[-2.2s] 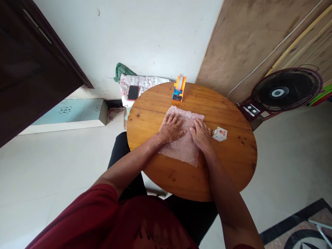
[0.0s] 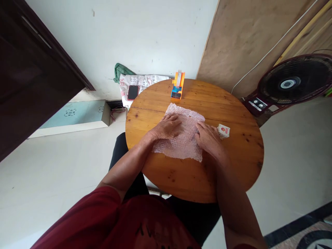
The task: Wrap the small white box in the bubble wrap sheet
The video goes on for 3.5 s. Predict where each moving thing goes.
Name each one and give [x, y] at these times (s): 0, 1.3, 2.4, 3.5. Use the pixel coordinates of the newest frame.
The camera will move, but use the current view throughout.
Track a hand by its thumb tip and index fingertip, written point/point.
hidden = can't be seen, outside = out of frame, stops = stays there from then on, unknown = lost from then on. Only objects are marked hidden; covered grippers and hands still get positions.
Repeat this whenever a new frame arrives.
small white box: [223, 131] [223, 131] hidden [189, 126]
left hand: [177, 134]/[181, 124] [184, 135]/[185, 130] [184, 140]/[185, 129] [177, 128]/[185, 116]

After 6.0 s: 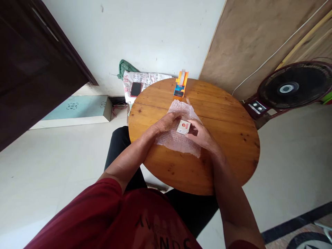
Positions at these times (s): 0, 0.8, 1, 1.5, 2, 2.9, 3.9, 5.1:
bubble wrap sheet: hidden [182, 132] [182, 130] [184, 124] [188, 122] [184, 126] [186, 128] [182, 128]
small white box: [184, 127] [184, 128] [184, 127] [186, 127] [185, 129] [183, 132] [182, 134] hidden
right hand: [187, 135]/[185, 122] [183, 133]/[184, 125] [184, 133]/[185, 125] [187, 133]/[185, 122] [195, 126]/[191, 122] [190, 132]/[192, 132] [190, 132]/[189, 135] [185, 132]/[182, 134]

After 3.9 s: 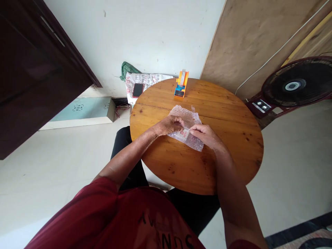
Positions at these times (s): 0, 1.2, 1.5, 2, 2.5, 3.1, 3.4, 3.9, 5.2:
left hand: [183, 131]/[183, 130] [168, 126]/[160, 127] [168, 128]/[163, 129] [174, 130]/[169, 125] [178, 130]/[172, 128] [182, 130]/[179, 130] [181, 130]/[181, 131] [180, 131]/[183, 133] [178, 136]/[178, 135]
right hand: [190, 131]/[190, 134] [185, 131]/[183, 134] [184, 132]/[182, 134] [184, 131]/[182, 134] [185, 131]/[181, 134] [184, 132]/[182, 135] [184, 131]/[182, 136] [184, 131]/[182, 135] [188, 132]/[188, 128]

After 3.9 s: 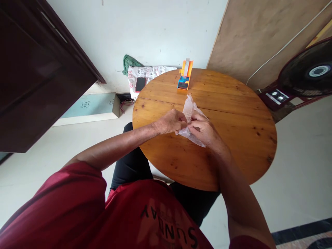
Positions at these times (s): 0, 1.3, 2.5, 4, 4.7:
left hand: [183, 126]/[186, 128] [181, 132]/[181, 130] [184, 137]/[186, 136] [183, 140]/[186, 139] [181, 140]/[185, 140]
right hand: [188, 126]/[185, 130] [191, 127]/[191, 122] [189, 133]/[186, 131] [198, 133]/[202, 138] [192, 126]/[199, 116]

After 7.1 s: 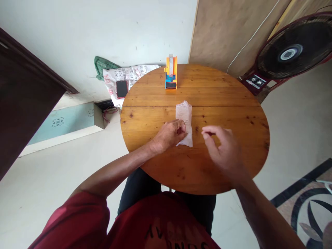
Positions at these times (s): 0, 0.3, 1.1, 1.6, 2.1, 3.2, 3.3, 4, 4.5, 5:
left hand: [183, 134]/[182, 134] [184, 132]/[184, 128] [186, 133]/[182, 134] [186, 132]/[187, 129] [186, 133]/[187, 128] [186, 133]/[186, 130] [186, 133]/[186, 130] [184, 133]/[181, 126] [182, 133]/[179, 125] [183, 132]/[179, 122]
right hand: [204, 135]/[198, 132] [187, 115]/[196, 121] [189, 116]/[195, 122] [185, 118]/[185, 125] [191, 116]/[192, 119] [182, 113]/[185, 112] [182, 113]/[184, 112] [184, 114]/[184, 111] [186, 117]/[185, 112] [187, 123]/[188, 119]

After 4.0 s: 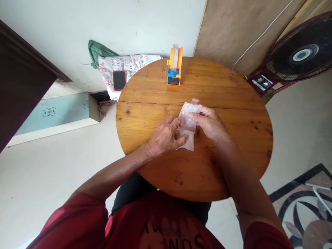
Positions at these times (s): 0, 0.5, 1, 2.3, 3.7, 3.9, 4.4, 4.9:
bubble wrap sheet: [188, 125] [189, 127] [189, 130] [185, 141] [183, 144] stops
left hand: [185, 136]/[182, 127] [183, 135]/[181, 126] [184, 134]/[181, 122] [178, 152]/[184, 147] [178, 149]/[180, 147] [174, 152]/[176, 140] [175, 151]/[182, 145] [175, 151]/[174, 147]
right hand: [187, 115]/[187, 111] [190, 119]/[189, 113] [190, 127]/[191, 122] [184, 138]/[185, 139] [184, 155]/[180, 150] [184, 154]/[179, 149] [190, 152]/[179, 147] [190, 155]/[180, 145]

